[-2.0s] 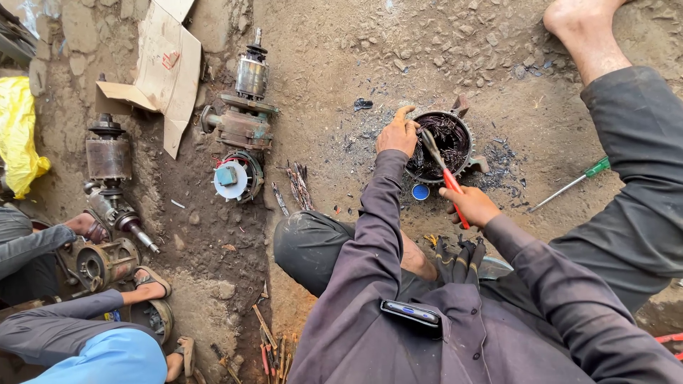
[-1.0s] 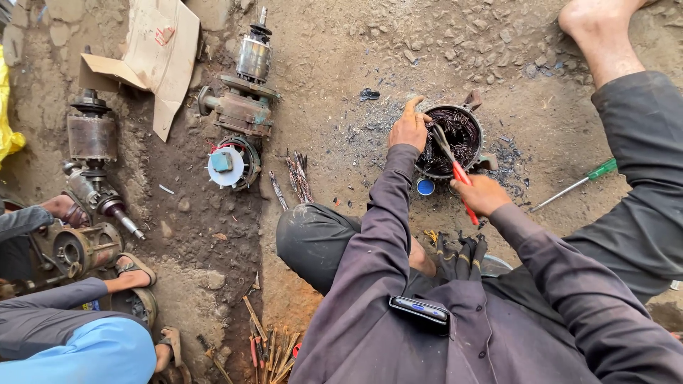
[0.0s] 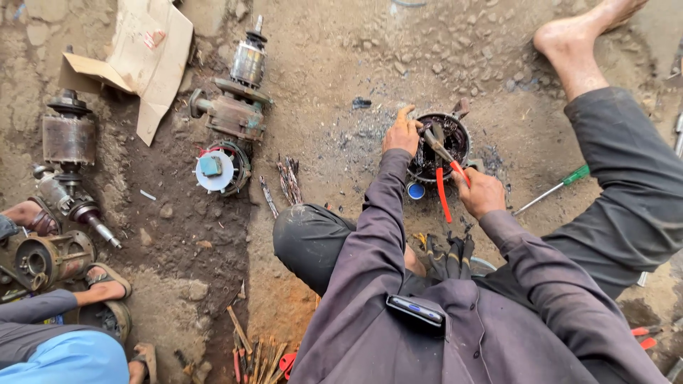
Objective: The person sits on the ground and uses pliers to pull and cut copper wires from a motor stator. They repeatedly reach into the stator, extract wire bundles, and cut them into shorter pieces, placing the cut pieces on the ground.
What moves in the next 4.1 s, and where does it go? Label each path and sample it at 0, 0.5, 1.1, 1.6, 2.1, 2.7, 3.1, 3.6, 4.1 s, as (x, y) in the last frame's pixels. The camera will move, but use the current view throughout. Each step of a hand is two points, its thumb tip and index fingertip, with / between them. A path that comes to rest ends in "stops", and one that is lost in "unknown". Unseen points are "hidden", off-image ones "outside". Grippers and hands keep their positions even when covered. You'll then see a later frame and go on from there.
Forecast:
red-handled metal snips: (444, 163) (444, 164) (448, 176) (449, 180) (450, 176) (444, 169) stops
right hand: (454, 174)/(463, 177) (456, 180)/(467, 185) (456, 194)/(462, 191) (457, 194)/(460, 195) (457, 190)/(457, 189) (453, 179)/(451, 185) (463, 175)/(459, 180) (458, 176)/(460, 180) (462, 171)/(463, 176)

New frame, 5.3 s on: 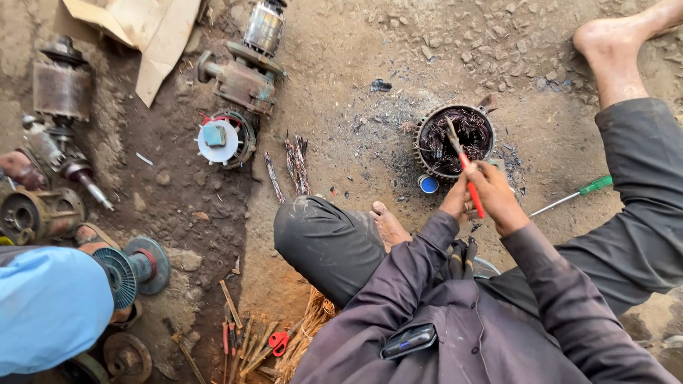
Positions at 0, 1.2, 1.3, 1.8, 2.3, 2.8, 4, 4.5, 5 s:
red-handled metal snips: (463, 160) (477, 160) (477, 161) (478, 158) (475, 159) (478, 164) (413, 168) (367, 81) (355, 87)
green-handled screwdriver: (574, 195) (574, 195) (574, 195) (574, 195) (574, 195) (574, 195) (579, 193) (540, 113) (489, 101)
left hand: (467, 161)/(489, 177) (494, 167)/(503, 188) (493, 168)/(501, 186) (492, 163)/(505, 180) (488, 169)/(496, 184) (481, 164)/(496, 187) (417, 180)/(391, 188) (354, 116)/(368, 142) (346, 120)/(358, 145)
right hand: (470, 169)/(469, 165) (484, 184)/(482, 195) (484, 185)/(485, 197) (489, 181)/(492, 195) (483, 182)/(480, 188) (479, 188)/(474, 194) (576, 171)/(591, 180) (545, 89)/(549, 116) (491, 83)/(497, 107)

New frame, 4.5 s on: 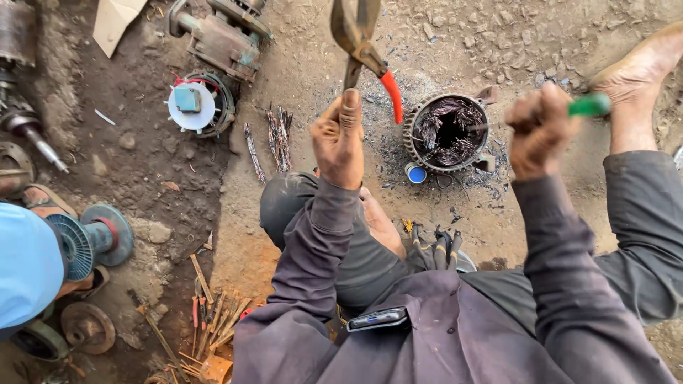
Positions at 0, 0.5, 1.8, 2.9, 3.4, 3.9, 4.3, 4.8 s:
red-handled metal snips: (366, 62) (352, 68) (345, 42) (343, 52) (356, 53) (343, 53) (348, 61) (353, 69)
green-handled screwdriver: (539, 115) (486, 95) (463, 131) (472, 85) (475, 71) (443, 54) (487, 59) (463, 59)
left hand: (348, 102)/(360, 131) (339, 105)/(349, 133) (335, 91)/(354, 120) (334, 101)/(353, 125) (343, 100)/(358, 130) (334, 96)/(349, 124) (337, 107)/(351, 138) (342, 111)/(353, 137)
right hand: (549, 90)/(547, 119) (492, 76)/(495, 102) (461, 132)/(467, 136) (463, 56)/(465, 87) (480, 24)/(484, 45) (423, 3)/(430, 22) outside outside

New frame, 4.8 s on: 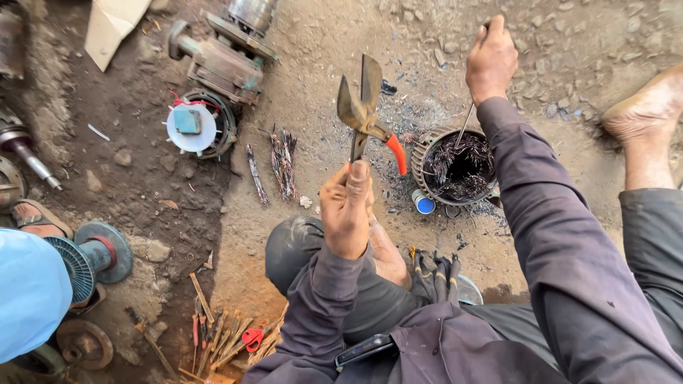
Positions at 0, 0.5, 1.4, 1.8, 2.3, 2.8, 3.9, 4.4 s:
red-handled metal snips: (369, 128) (366, 117) (474, 203) (482, 197) (481, 188) (485, 181) (493, 216) (471, 255)
green-handled screwdriver: (475, 96) (489, 93) (495, 246) stops
left hand: (358, 173)/(367, 194) (357, 157)/(364, 185) (453, 207)/(447, 220) (470, 217)/(443, 225) (466, 206)/(476, 215) (470, 200)/(486, 205) (460, 193)/(460, 193) (482, 183)/(476, 177)
right hand: (482, 19)/(489, 22) (510, 18)/(507, 13) (468, 258)/(460, 224) (493, 247)/(479, 219) (501, 228)/(489, 218) (498, 195)/(495, 196) (492, 247)/(484, 251) (465, 276)/(464, 267)

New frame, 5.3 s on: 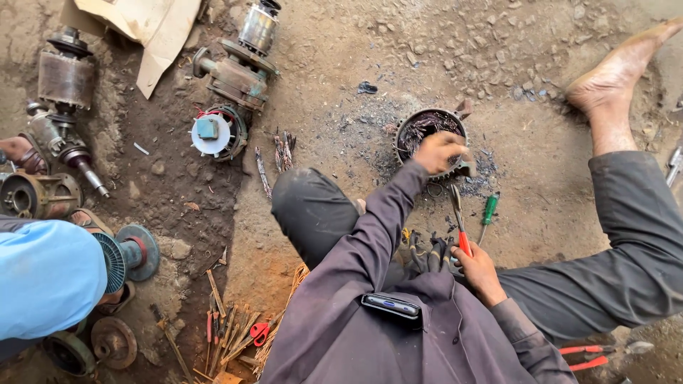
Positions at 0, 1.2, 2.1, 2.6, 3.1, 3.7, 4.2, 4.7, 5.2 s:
red-handled metal snips: (461, 228) (461, 225) (458, 228) (459, 230) (459, 228) (457, 230) (459, 230) (452, 205) (452, 173)
left hand: (473, 146)/(475, 141) (418, 125)/(404, 87) (444, 154)/(429, 151) (444, 153)/(430, 145) (441, 151)/(429, 153) (433, 157)/(424, 158) (444, 166)/(426, 165) (427, 149)/(420, 153) (406, 130)/(413, 134)
right hand: (453, 248)/(453, 246) (452, 246)/(454, 243) (451, 248)/(454, 243) (450, 249)/(455, 244) (450, 249)/(455, 244) (449, 250)/(453, 245) (450, 250)/(455, 245) (447, 231)/(449, 225) (452, 194)/(455, 199)

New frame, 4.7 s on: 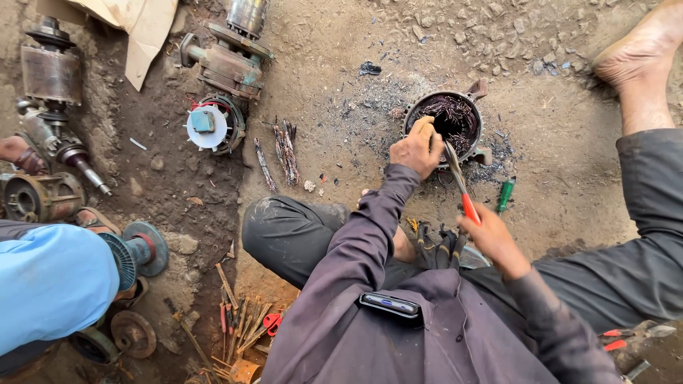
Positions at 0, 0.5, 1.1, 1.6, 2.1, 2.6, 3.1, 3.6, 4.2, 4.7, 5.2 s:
red-handled metal snips: (464, 191) (465, 158) (476, 155) (478, 151) (493, 205) (488, 214) (486, 214) (476, 216) stops
left hand: (438, 134)/(430, 138) (414, 115)/(422, 118) (416, 104)/(427, 107) (418, 103)/(429, 106) (449, 125)/(444, 126) (446, 141)/(435, 129) (455, 126)/(454, 135) (448, 136)/(438, 137) (454, 142)/(438, 138) (453, 140)/(438, 143) (454, 144)/(435, 138)
right hand: (459, 220)/(462, 212) (465, 181)/(467, 186) (474, 178)/(488, 188) (474, 172)/(488, 184) (482, 233)/(484, 227) (476, 241)/(478, 232) (473, 238)/(475, 233) (471, 246)/(476, 227) stops

